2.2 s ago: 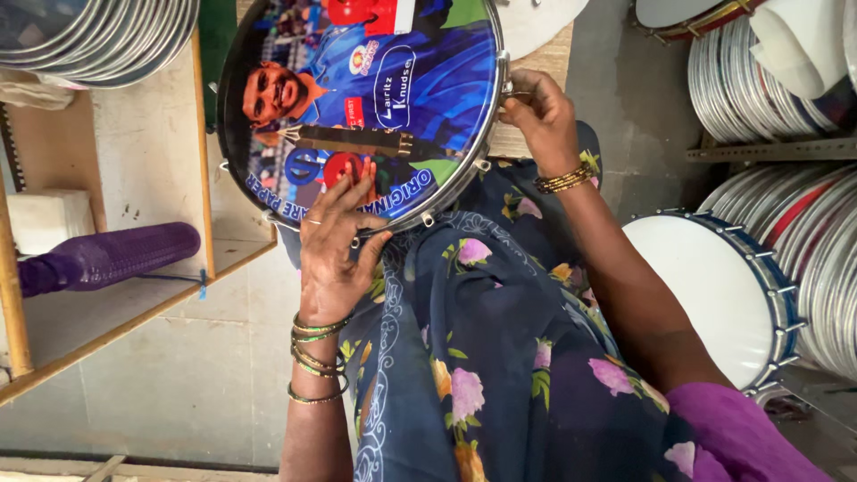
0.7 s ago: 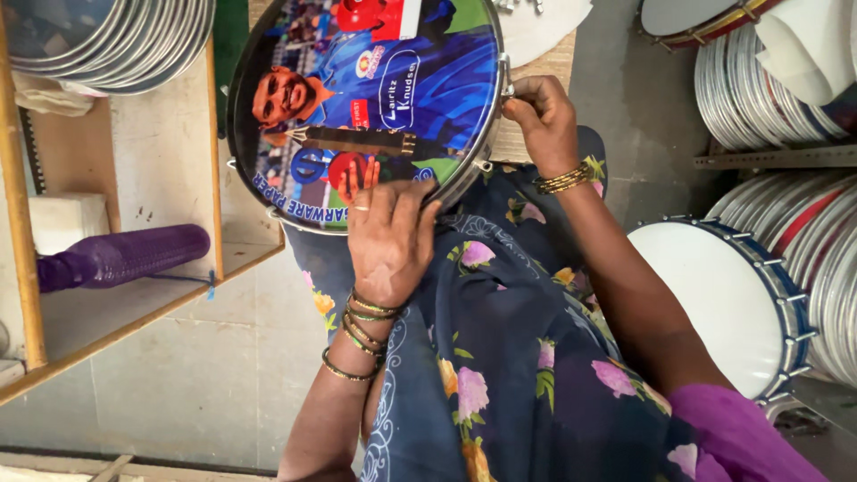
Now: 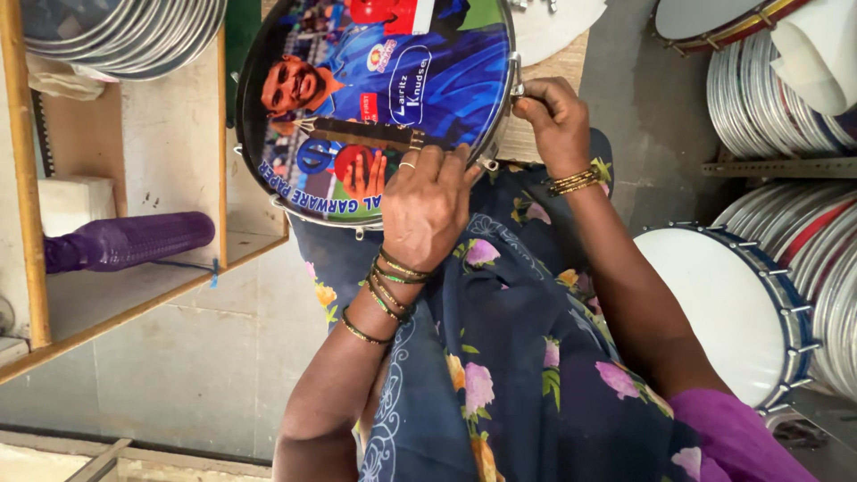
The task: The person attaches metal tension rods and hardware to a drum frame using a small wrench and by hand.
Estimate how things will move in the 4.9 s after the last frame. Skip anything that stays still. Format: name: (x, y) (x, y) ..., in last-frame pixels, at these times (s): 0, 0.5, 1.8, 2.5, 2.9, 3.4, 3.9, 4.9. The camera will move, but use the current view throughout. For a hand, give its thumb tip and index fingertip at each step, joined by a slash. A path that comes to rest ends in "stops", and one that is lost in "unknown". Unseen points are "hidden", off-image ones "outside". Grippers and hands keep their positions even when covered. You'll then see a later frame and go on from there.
left hand: (474, 169)/(463, 146) (472, 168)/(464, 146) (470, 173)/(462, 151) (470, 172)/(462, 150) (472, 174)/(465, 153) (474, 174)/(463, 149) (413, 224)/(406, 185) (212, 176)/(207, 156)
right hand: (520, 102)/(520, 96) (518, 105)/(518, 95) (514, 109)/(522, 96) (512, 109)/(519, 97) (515, 109)/(524, 97) (520, 107)/(519, 99) (525, 105)/(522, 95) (538, 101)/(524, 96)

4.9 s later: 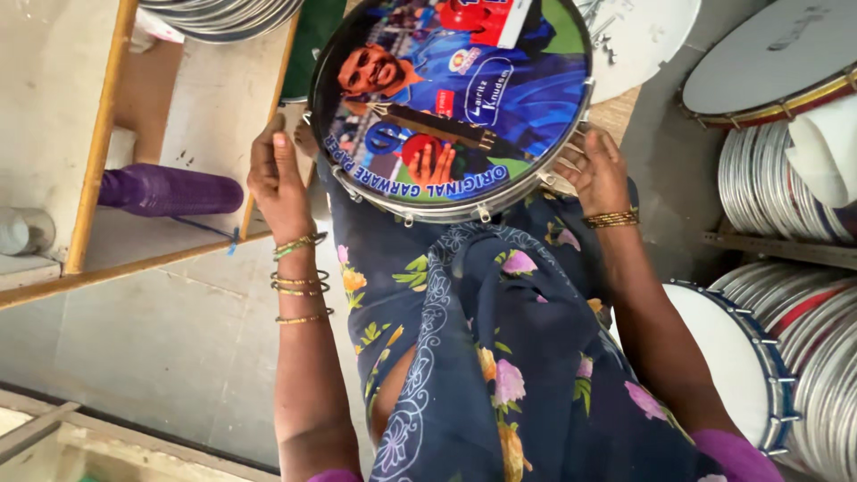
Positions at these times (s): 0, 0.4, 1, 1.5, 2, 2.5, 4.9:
metal drum with printed cricketer head: (451, 100) (456, 108) (464, 106) (476, 109) (484, 119) (483, 128) hidden
left hand: (287, 135)/(281, 116) (295, 138)/(310, 112) (299, 136)/(325, 119) (316, 125)/(354, 115) (344, 129)/(367, 123) (353, 153)/(372, 143) (343, 180)/(336, 130)
right hand: (592, 132)/(576, 125) (613, 120)/(587, 103) (621, 106)/(587, 98) (644, 107)/(601, 99) (632, 113)/(603, 109) (635, 117)/(600, 116) unknown

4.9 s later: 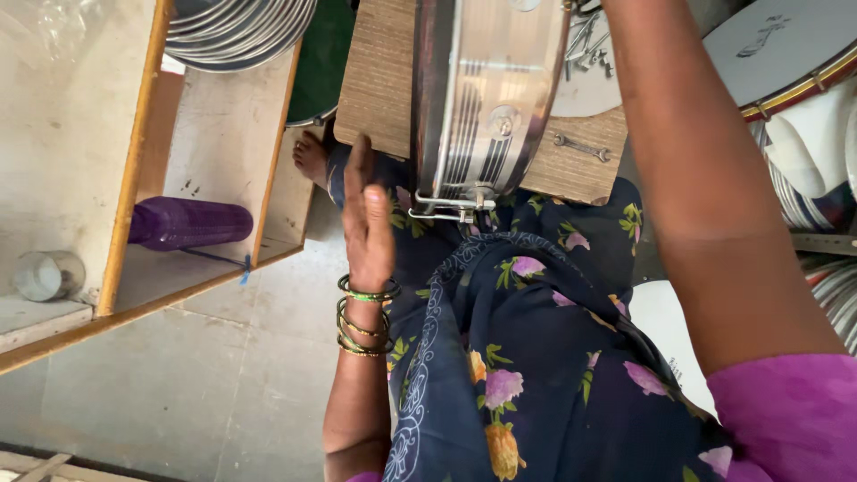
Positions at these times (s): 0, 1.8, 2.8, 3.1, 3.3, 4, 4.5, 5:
metal drum with printed cricketer head: hidden (530, 86) (506, 62) (500, 48) (502, 34) (506, 21) (481, 27) (485, 36)
left hand: (374, 189)/(359, 143) (506, 75)/(475, 32) outside outside outside outside (460, 18)/outside (462, 35)/outside

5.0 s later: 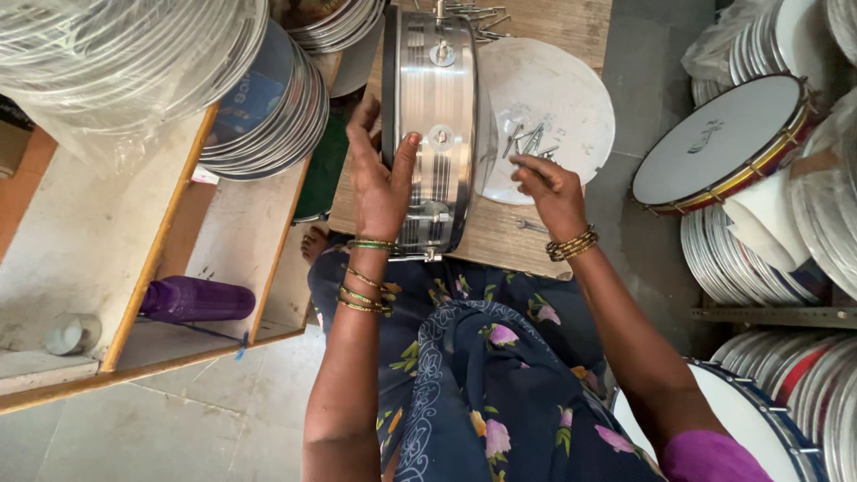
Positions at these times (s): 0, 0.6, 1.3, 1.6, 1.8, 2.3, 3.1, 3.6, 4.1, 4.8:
metal drum with printed cricketer head: (431, 134) (421, 129) (410, 137) (410, 137) (413, 134) (417, 131) (416, 131) (431, 130) (458, 125) (465, 125)
hooked metal tension rod: (522, 161) (417, 143) (433, 137) (406, 138) (394, 141) (410, 134) (416, 130) (428, 131) (452, 124) (455, 121)
left hand: (413, 134)/(373, 101) (406, 155)/(410, 135) (403, 152)/(400, 144) (375, 155)/(372, 148) (365, 157)/(360, 150) (383, 149)/(378, 141) (412, 156)/(368, 117) (424, 156)/(381, 113) (443, 156)/(409, 110) (436, 162)/(404, 111)
right hand: (521, 172)/(514, 157) (427, 144)/(426, 133) (434, 142)/(441, 98) (441, 135)/(457, 92) (445, 131)/(463, 90) (449, 135)/(465, 95) (439, 133)/(431, 121) (464, 138)/(473, 92) (490, 135)/(529, 84) (487, 131)/(536, 75)

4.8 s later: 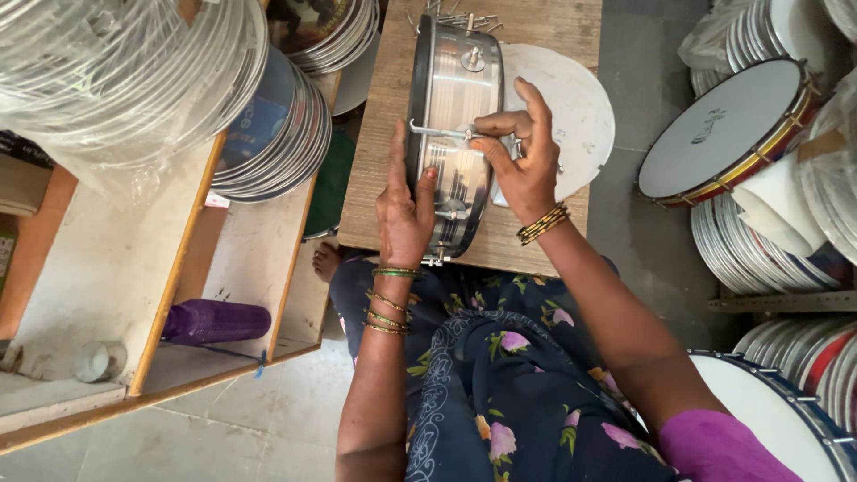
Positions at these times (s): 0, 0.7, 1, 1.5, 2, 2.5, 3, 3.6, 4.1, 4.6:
metal drum with printed cricketer head: (454, 134) (450, 135) (444, 134) (443, 138) (443, 136) (442, 136) (441, 132) (435, 145) (447, 137) (451, 129)
hooked metal tension rod: (443, 131) (434, 133) (429, 132) (426, 142) (427, 141) (425, 136) (428, 138) (418, 197) (428, 189) (429, 185)
left hand: (428, 173)/(393, 126) (422, 171)/(388, 123) (416, 172)/(380, 126) (415, 174)/(377, 130) (414, 172)/(382, 131) (420, 148)/(381, 113) (412, 150)/(380, 105) (407, 201)/(376, 165) (414, 194)/(380, 158) (415, 189)/(382, 150)
right hand: (477, 139)/(519, 81) (469, 140)/(479, 111) (466, 141)/(498, 95) (469, 142)/(493, 118) (467, 141)/(490, 126) (465, 141)/(486, 127) (464, 143)/(482, 132) (493, 186)/(498, 179) (562, 175)/(567, 166) (549, 173)/(548, 170)

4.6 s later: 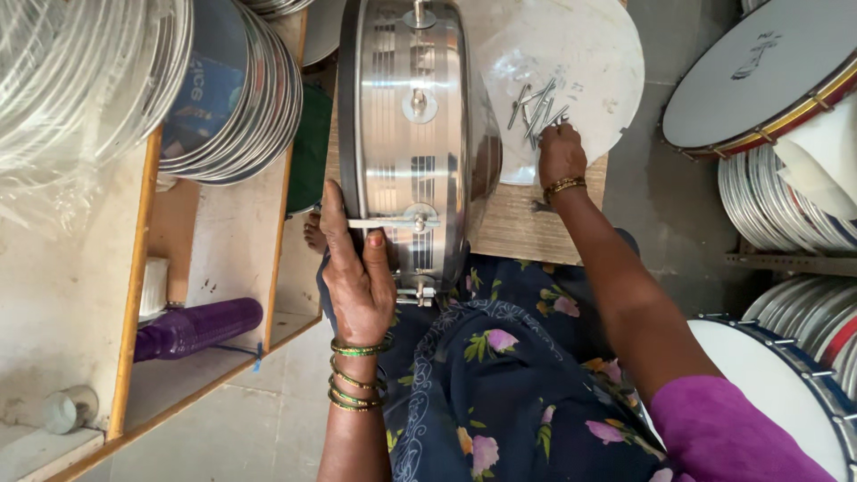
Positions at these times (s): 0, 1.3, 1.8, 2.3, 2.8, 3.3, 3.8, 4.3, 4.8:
metal drum with printed cricketer head: (408, 150) (372, 165) stops
hooked metal tension rod: (384, 222) (366, 205) (366, 211) stops
left hand: (368, 229)/(322, 184) (347, 219)/(291, 178) (350, 222)/(291, 188) (352, 223)/(293, 183) (349, 219)/(288, 181) (355, 221)/(296, 179) stops
right hand: (548, 144)/(546, 141) (420, 210)/(418, 190) (417, 211)/(416, 192) (416, 207)/(426, 187) (403, 216)/(419, 185) (411, 216)/(416, 201) (414, 230)/(421, 196) (414, 217)/(421, 183) (418, 206)/(462, 118)

